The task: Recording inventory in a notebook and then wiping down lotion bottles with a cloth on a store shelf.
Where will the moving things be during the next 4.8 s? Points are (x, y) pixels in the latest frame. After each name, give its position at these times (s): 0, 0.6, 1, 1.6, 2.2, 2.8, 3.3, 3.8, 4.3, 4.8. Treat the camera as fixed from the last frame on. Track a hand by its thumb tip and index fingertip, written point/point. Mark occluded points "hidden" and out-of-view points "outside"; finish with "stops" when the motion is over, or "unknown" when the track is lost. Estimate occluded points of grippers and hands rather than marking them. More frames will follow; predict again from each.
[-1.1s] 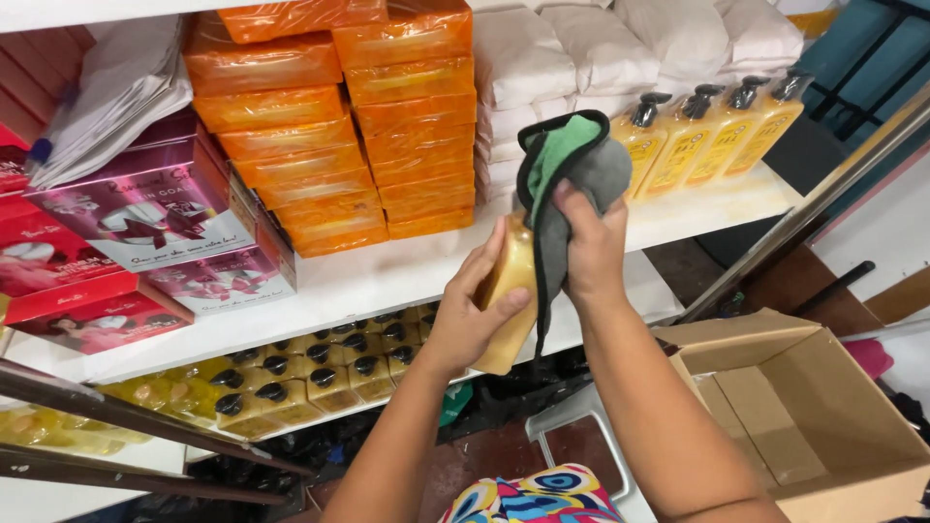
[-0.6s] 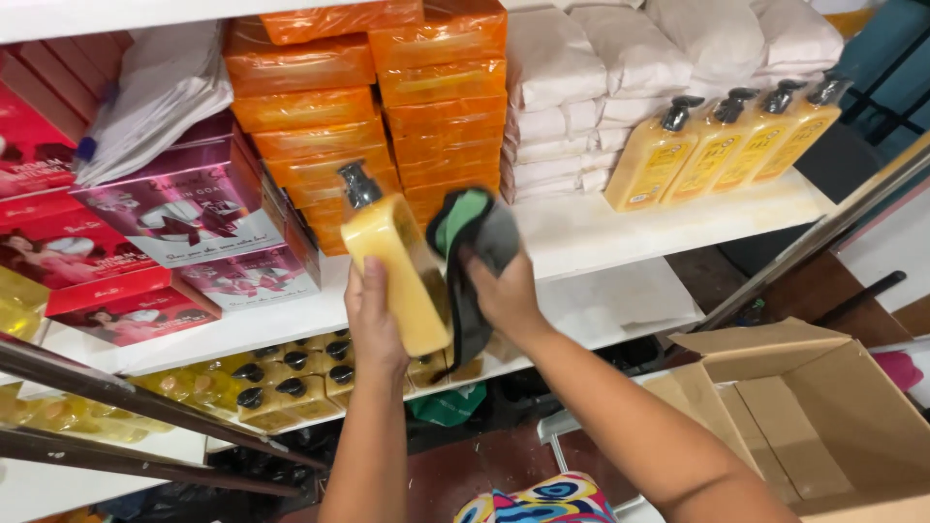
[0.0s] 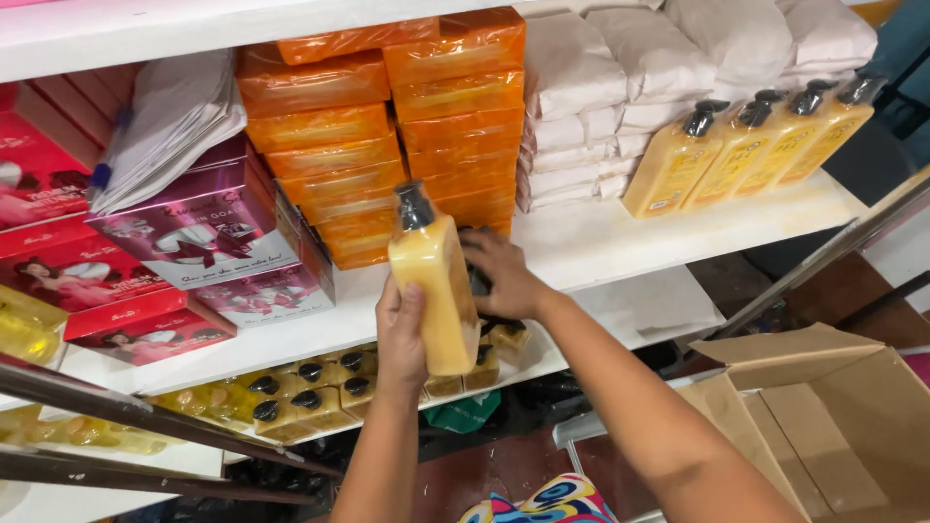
yellow lotion pump bottle: (433, 288) (594, 248) (629, 195) (629, 179) (631, 176) stops
left hand: (411, 284)/(424, 258) (603, 240)/(603, 210) (619, 232)/(610, 218) (641, 248)/(628, 196) (661, 236)/(619, 193) (607, 259)/(589, 205) (515, 293)/(499, 238) (445, 364)/(414, 316) (377, 447)/(317, 405) (332, 455)/(286, 405)
right hand: (470, 297)/(459, 247) (599, 283)/(620, 233) (619, 227)/(683, 191) (629, 215)/(680, 185) (637, 214)/(680, 182) (627, 237)/(675, 197) (532, 310)/(554, 250) (497, 365)/(501, 305) (424, 442)/(415, 382) (343, 462)/(336, 408)

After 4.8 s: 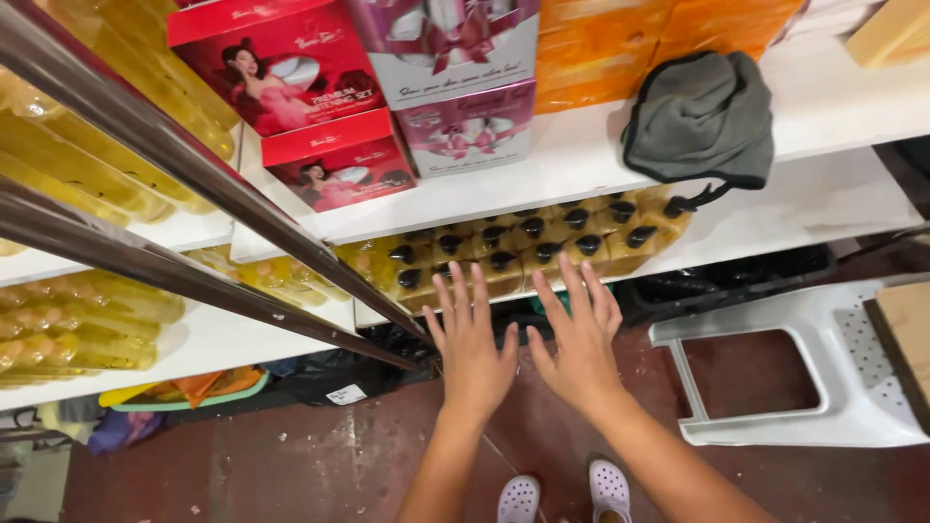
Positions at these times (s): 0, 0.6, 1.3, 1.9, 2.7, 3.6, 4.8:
gray and green cloth: (700, 121) (700, 121) (700, 121) (700, 121) (700, 121) outside outside
yellow lotion pump bottle: hidden (517, 238) (523, 240) (533, 243) (648, 332) (810, 165) outside
left hand: (515, 325)/(472, 266) (505, 282)/(480, 238) (498, 280)/(470, 238) (515, 281)/(481, 235) (624, 313)/(621, 304) (759, 143)/(762, 130) (900, 125)/(870, 132)
right hand: (531, 332)/(536, 274) (513, 277)/(529, 236) (521, 204)/(518, 197) (584, 258)/(576, 259) (706, 251)/(699, 246) outside (926, 267)/outside

